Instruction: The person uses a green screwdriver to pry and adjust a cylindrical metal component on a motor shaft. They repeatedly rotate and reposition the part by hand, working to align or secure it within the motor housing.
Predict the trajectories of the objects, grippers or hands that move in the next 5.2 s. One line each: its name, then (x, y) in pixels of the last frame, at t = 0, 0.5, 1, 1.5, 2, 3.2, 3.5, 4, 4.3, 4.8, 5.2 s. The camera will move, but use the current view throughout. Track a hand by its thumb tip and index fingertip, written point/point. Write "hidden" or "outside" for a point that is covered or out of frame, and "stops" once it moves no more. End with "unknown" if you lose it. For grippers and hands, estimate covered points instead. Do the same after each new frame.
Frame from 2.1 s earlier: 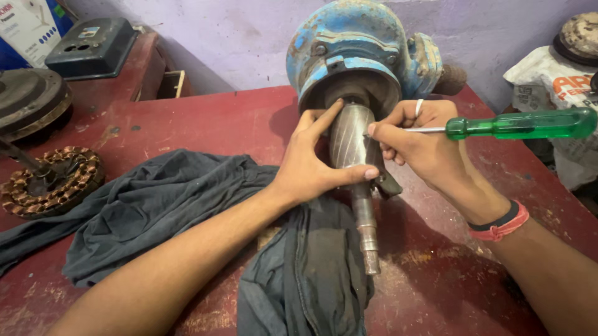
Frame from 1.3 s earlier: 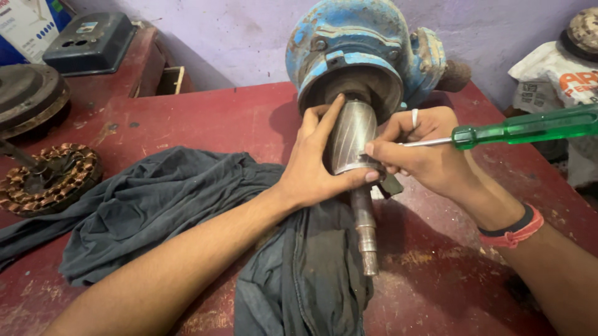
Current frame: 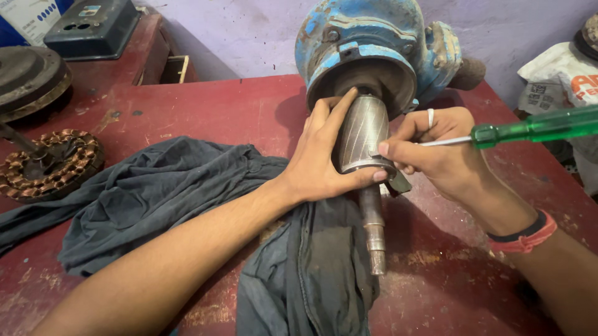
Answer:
green-handled screwdriver: (502, 133) (500, 136) (498, 175) (498, 177) (511, 158) (502, 169) (498, 173) (502, 173) (500, 170) (505, 153) (499, 170)
right hand: (383, 146)/(395, 154) (383, 140)/(393, 150) (384, 162)/(378, 154) (385, 165)/(380, 153) (399, 164)/(390, 154) (395, 159)/(391, 153) (388, 169)/(389, 166) (391, 169)/(390, 162) (394, 164)/(390, 156) (396, 163)/(396, 158) (398, 163)/(392, 154)

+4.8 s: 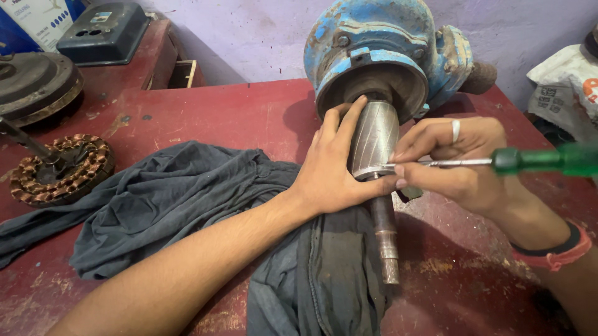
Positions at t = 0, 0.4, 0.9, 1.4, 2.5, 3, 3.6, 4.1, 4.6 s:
green-handled screwdriver: (520, 161) (513, 178) (515, 173) (518, 168) (518, 166) (520, 165) (519, 168) (521, 159) (517, 162)
right hand: (405, 170)/(405, 164) (407, 170)/(401, 161) (406, 168)/(404, 163) (403, 165)/(402, 160) (403, 158)/(406, 154) (407, 155)/(407, 150) (407, 155)/(408, 151) (407, 148)/(405, 142) (404, 147)/(404, 139)

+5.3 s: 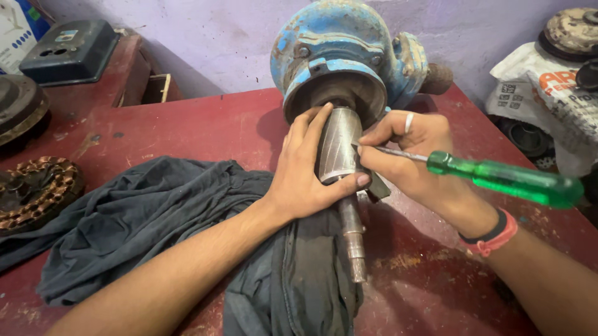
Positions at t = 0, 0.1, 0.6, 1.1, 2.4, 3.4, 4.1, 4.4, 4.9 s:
green-handled screwdriver: (462, 168) (460, 164) (457, 172) (452, 159) (470, 141) (469, 135) (464, 138) (463, 143) (450, 149)
right hand: (363, 146)/(363, 140) (363, 141)/(365, 138) (363, 144)/(363, 139) (366, 136)/(367, 131) (372, 146)/(370, 137) (368, 143)/(368, 136) (370, 134)/(371, 127) (370, 136)/(368, 128) (368, 134)/(366, 125)

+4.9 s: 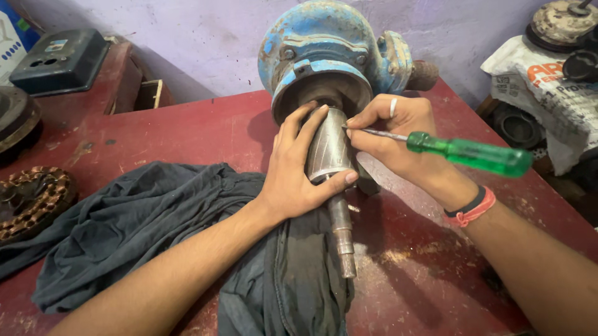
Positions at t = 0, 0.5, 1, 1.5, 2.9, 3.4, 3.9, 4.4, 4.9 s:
green-handled screwdriver: (435, 146) (437, 152) (443, 118) (445, 114) (446, 110) (444, 117) (442, 117) (436, 117) (444, 122)
left hand: (354, 179)/(322, 108) (356, 180)/(323, 108) (358, 179)/(324, 107) (358, 181)/(324, 108) (358, 180)/(324, 108) (358, 180)/(324, 107) (359, 181)/(325, 109) (351, 178)/(319, 101) (322, 130)/(311, 108)
right hand: (356, 134)/(354, 125) (355, 132)/(354, 123) (361, 122)/(361, 119) (361, 119)/(360, 123) (358, 111)/(360, 120) (359, 113)/(360, 123) (357, 110)/(361, 121) (353, 110)/(358, 118) (361, 113)/(366, 120)

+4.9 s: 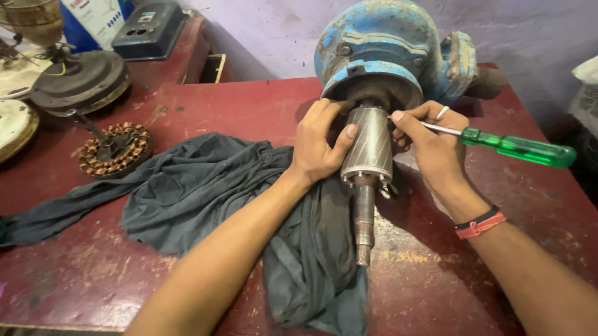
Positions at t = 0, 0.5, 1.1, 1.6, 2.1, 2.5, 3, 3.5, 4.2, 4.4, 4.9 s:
green-handled screwdriver: (478, 137) (473, 153) (468, 156) (464, 158) (470, 158) (468, 162) (465, 153) (463, 162) (460, 163) (462, 165) (459, 152)
left hand: (354, 128)/(349, 105) (356, 116)/(350, 111) (350, 113)/(349, 111) (346, 113)/(347, 112) (349, 114)/(349, 100) stops
right hand: (396, 116)/(401, 123) (388, 133)/(388, 129) (387, 129)/(387, 126) (386, 126)/(388, 127) (387, 127)/(390, 128) (386, 130)/(387, 129) (389, 122)/(388, 121) (388, 125)/(388, 123) (386, 122)/(389, 121) (387, 124)/(388, 123) (389, 117)/(390, 116)

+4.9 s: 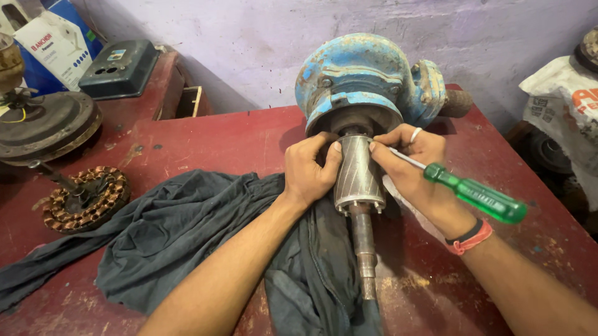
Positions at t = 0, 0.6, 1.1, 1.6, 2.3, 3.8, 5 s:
green-handled screwdriver: (443, 177) (446, 182) (444, 190) (442, 179) (441, 187) (439, 185) (443, 194)

